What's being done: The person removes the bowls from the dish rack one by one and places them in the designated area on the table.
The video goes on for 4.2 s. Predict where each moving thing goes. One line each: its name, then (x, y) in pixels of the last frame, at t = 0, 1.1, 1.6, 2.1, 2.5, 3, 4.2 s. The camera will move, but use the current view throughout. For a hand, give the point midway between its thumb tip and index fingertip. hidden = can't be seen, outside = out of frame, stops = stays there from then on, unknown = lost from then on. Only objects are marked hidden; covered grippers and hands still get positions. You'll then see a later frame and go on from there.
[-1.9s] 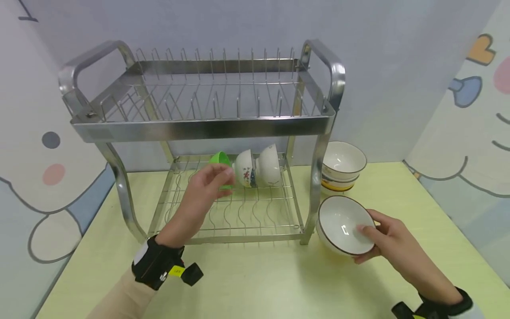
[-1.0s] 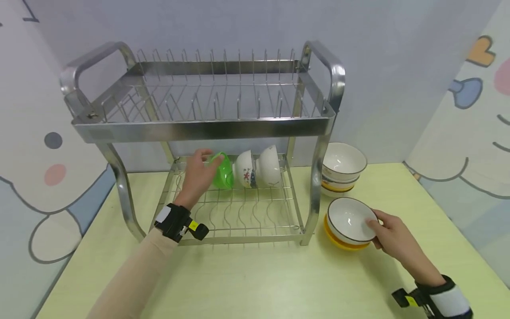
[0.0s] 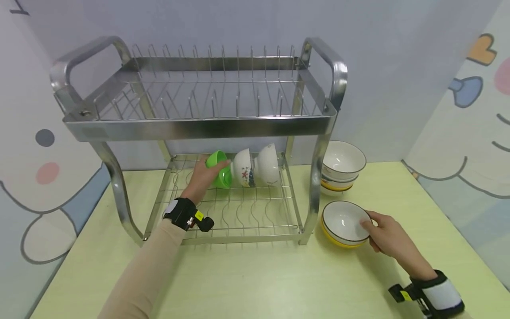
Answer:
green plastic bowl: (221, 169) (222, 166) (213, 164) (209, 164) (230, 189) (274, 249) (289, 266)
left hand: (221, 160) (222, 160) (215, 157) (208, 156) (225, 178) (268, 229) (281, 246)
right hand: (351, 215) (362, 211) (368, 206) (360, 211) (338, 220) (293, 231) (292, 243)

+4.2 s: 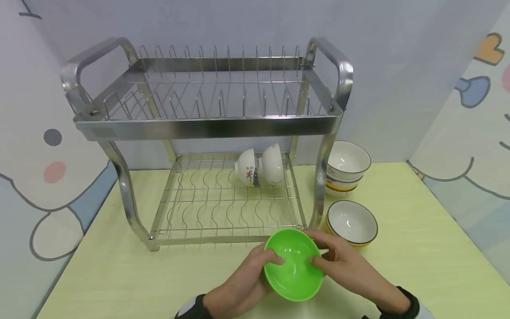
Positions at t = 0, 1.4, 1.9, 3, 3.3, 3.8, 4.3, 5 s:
green plastic bowl: (294, 265) (313, 255) (332, 243) (359, 217) (357, 216) (355, 218) stops
left hand: (285, 246) (285, 237) (267, 214) (245, 185) (243, 178) (241, 171) (245, 162) (248, 156)
right hand: (297, 242) (314, 237) (332, 227) (364, 207) (363, 205) (362, 205) (364, 209) (363, 213)

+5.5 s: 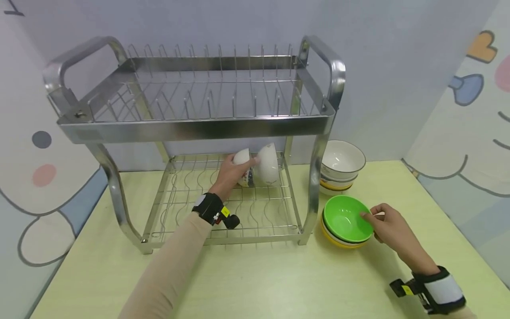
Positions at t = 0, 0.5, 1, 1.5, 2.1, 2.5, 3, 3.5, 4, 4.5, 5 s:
white bowl with blue and red pattern: (243, 167) (243, 166) (243, 167) (243, 166) (241, 162) (237, 163) (240, 174) (254, 189) (266, 217) (286, 250) (290, 260)
left hand: (246, 157) (246, 157) (247, 157) (248, 158) (245, 154) (241, 154) (245, 165) (257, 177) (266, 200) (279, 227) (279, 238)
right hand: (357, 210) (356, 209) (356, 209) (356, 209) (360, 204) (360, 199) (347, 205) (325, 217) (309, 228) (294, 234) (293, 241)

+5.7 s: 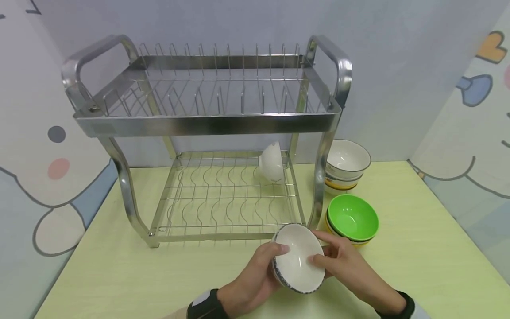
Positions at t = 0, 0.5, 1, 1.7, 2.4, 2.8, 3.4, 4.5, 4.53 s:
white bowl with blue and red pattern: (298, 258) (304, 256) (323, 244) (354, 219) (361, 211) (359, 213) stops
left hand: (289, 239) (288, 232) (282, 224) (261, 190) (258, 169) (260, 159) (261, 155) (272, 152) (272, 152)
right hand: (301, 242) (306, 240) (326, 228) (356, 210) (366, 203) (368, 206) (368, 213) stops

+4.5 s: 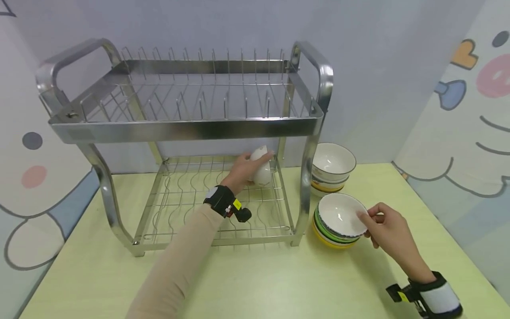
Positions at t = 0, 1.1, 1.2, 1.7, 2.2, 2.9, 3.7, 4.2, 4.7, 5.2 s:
large white bowl with faint floral print: (261, 166) (263, 165) (264, 165) (269, 162) (257, 157) (254, 181) (295, 253) (296, 266) (295, 260) (335, 223)
left hand: (260, 155) (264, 159) (264, 159) (267, 159) (258, 152) (254, 173) (288, 230) (286, 237) (281, 230) (268, 221)
right hand: (353, 214) (354, 212) (354, 213) (356, 206) (363, 203) (359, 205) (305, 229) (296, 238) (299, 237) (340, 211)

